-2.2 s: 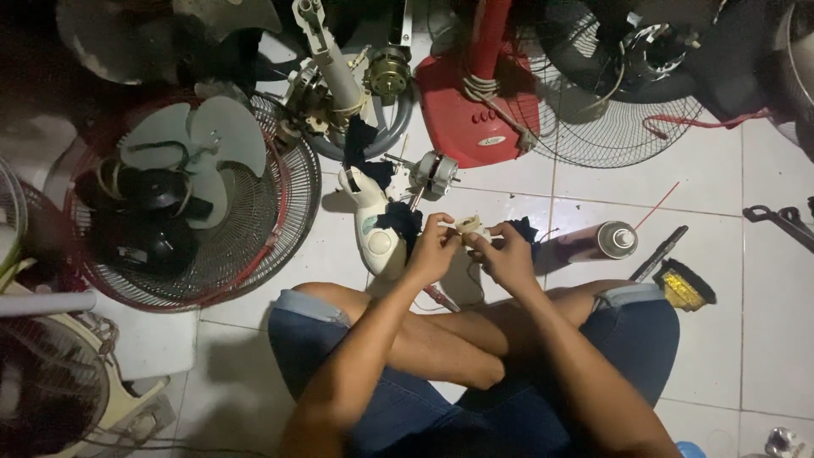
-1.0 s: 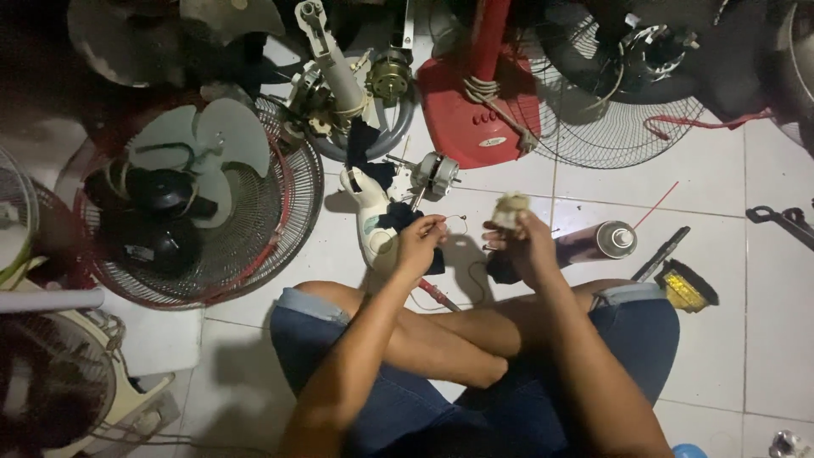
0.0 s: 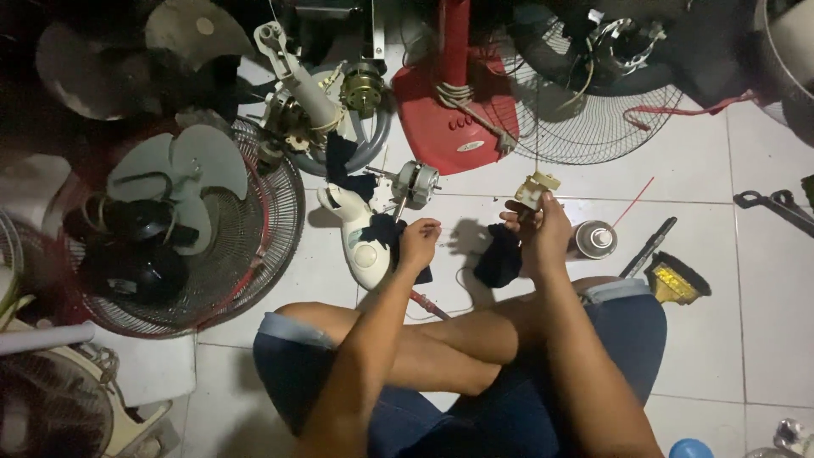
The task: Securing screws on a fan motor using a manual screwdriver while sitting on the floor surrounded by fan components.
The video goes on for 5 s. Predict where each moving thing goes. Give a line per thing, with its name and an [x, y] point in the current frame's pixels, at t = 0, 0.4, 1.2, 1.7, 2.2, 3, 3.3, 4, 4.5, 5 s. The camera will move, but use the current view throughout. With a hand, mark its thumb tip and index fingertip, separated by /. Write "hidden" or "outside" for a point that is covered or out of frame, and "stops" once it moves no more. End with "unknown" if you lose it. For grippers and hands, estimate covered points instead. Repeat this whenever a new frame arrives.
cream plastic fan gearbox: [534, 191] [524, 193] [518, 201] [475, 236] [373, 252] [360, 277] [364, 286] [354, 319] [332, 320] [351, 303]
small metal screw: [439, 225] [443, 228] [475, 193] [480, 183] stops
left hand: [438, 230]/[439, 225] [442, 231]/[439, 226] [474, 195]/[466, 193] [459, 208]/[487, 205] [349, 241]/[366, 231] [332, 255]/[344, 253] [338, 263]/[350, 261] [336, 299]/[342, 298] [314, 301]/[329, 303] [364, 299]/[365, 299]
right hand: [552, 193]/[537, 195] [538, 193]/[526, 194] [536, 197]/[509, 204] [490, 216]/[472, 242] [503, 274]/[506, 284] [483, 297]/[480, 278] [460, 319]/[465, 298] [459, 339]/[460, 313] [457, 338]/[450, 315] [412, 338]/[432, 340]

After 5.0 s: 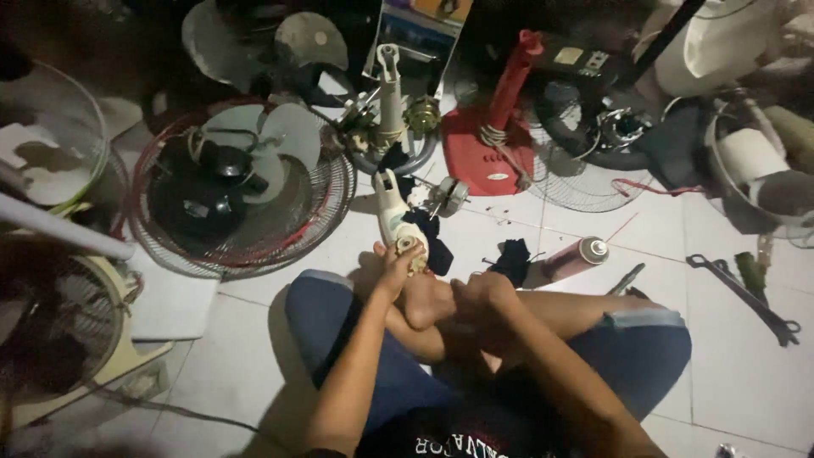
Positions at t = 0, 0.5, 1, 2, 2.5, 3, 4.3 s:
cream plastic fan gearbox: [408, 248] [421, 255] [423, 264] [449, 253] [463, 248] [444, 259] [452, 258]
reddish-handled blade tool: [443, 287] [443, 287] [443, 287] [460, 295] [459, 286] stops
left hand: [423, 244]/[418, 249] [429, 233]/[423, 241] [444, 261]/[433, 266] [466, 263]/[451, 251] [468, 232]/[472, 236] [440, 237]/[449, 242] [439, 250]/[459, 242]
right hand: [456, 285]/[468, 295] [456, 304]/[476, 330] [465, 308]/[476, 315] [526, 251]/[525, 231] [693, 362]/[697, 356] [632, 306]/[639, 312] [494, 296]/[506, 282]

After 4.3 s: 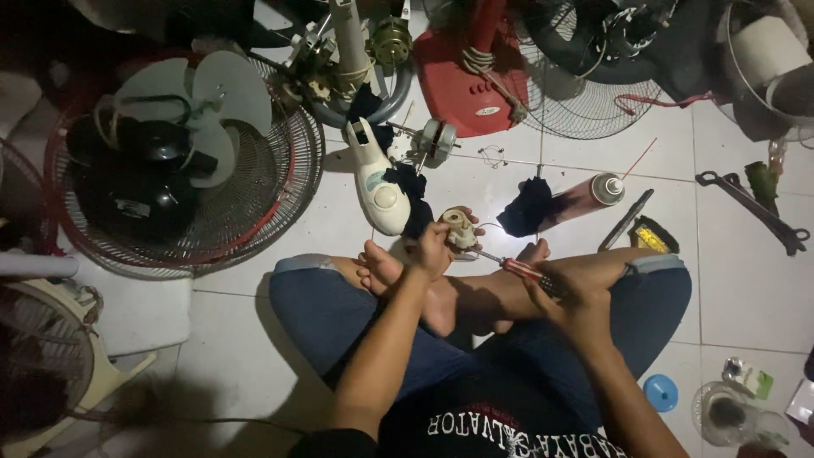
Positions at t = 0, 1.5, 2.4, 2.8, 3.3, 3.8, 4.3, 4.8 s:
red-handled screwdriver: [514, 266] [513, 257] [497, 247] stops
left hand: [444, 223]/[465, 210] [440, 198]/[451, 208] [452, 196]/[450, 211] [456, 197]/[450, 205] [455, 202]/[450, 209] [460, 203]/[455, 207] [453, 200]/[447, 208] [454, 199]/[444, 207]
right hand: [523, 284]/[536, 266] [516, 274]/[528, 258] [499, 261]/[506, 245] [503, 254]/[500, 245] [502, 263]/[490, 247] [506, 258]/[511, 234] [507, 260]/[502, 237] [504, 256]/[502, 236]

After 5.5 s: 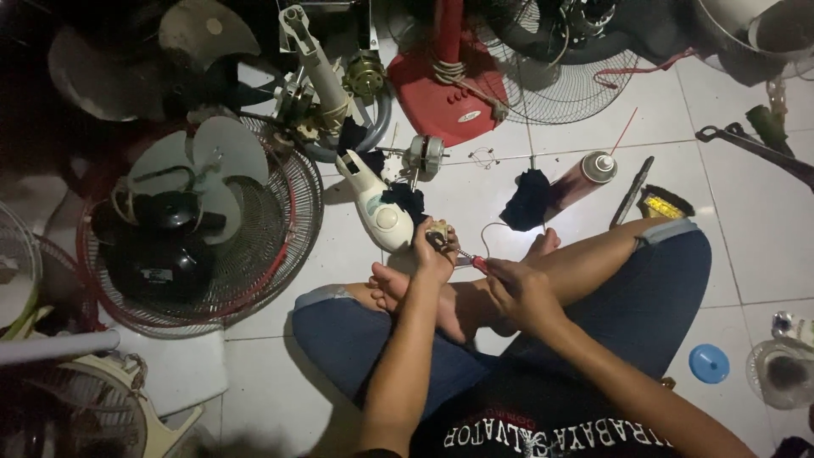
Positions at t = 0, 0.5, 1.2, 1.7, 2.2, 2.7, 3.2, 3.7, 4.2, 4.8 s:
red-handled screwdriver: [480, 263] [479, 265] [478, 266] [479, 263] [480, 264] [483, 264] [487, 266] [494, 237] [480, 225] [468, 216]
left hand: [428, 216]/[438, 223] [429, 215]/[436, 221] [429, 218]/[436, 227] [430, 217]/[435, 224] [428, 217]/[435, 225] [428, 216]/[436, 224] [430, 217]/[437, 226] [430, 212]/[439, 224] [440, 215]/[454, 232] [452, 216]/[462, 221]
right hand: [489, 279]/[483, 262] [490, 275]/[478, 261] [481, 288]/[484, 250] [483, 278]/[486, 250] [493, 290]/[487, 256] [495, 267]/[488, 253] [497, 275]/[502, 252] [509, 246]/[504, 237] [461, 251]/[475, 242] [449, 240]/[458, 231]

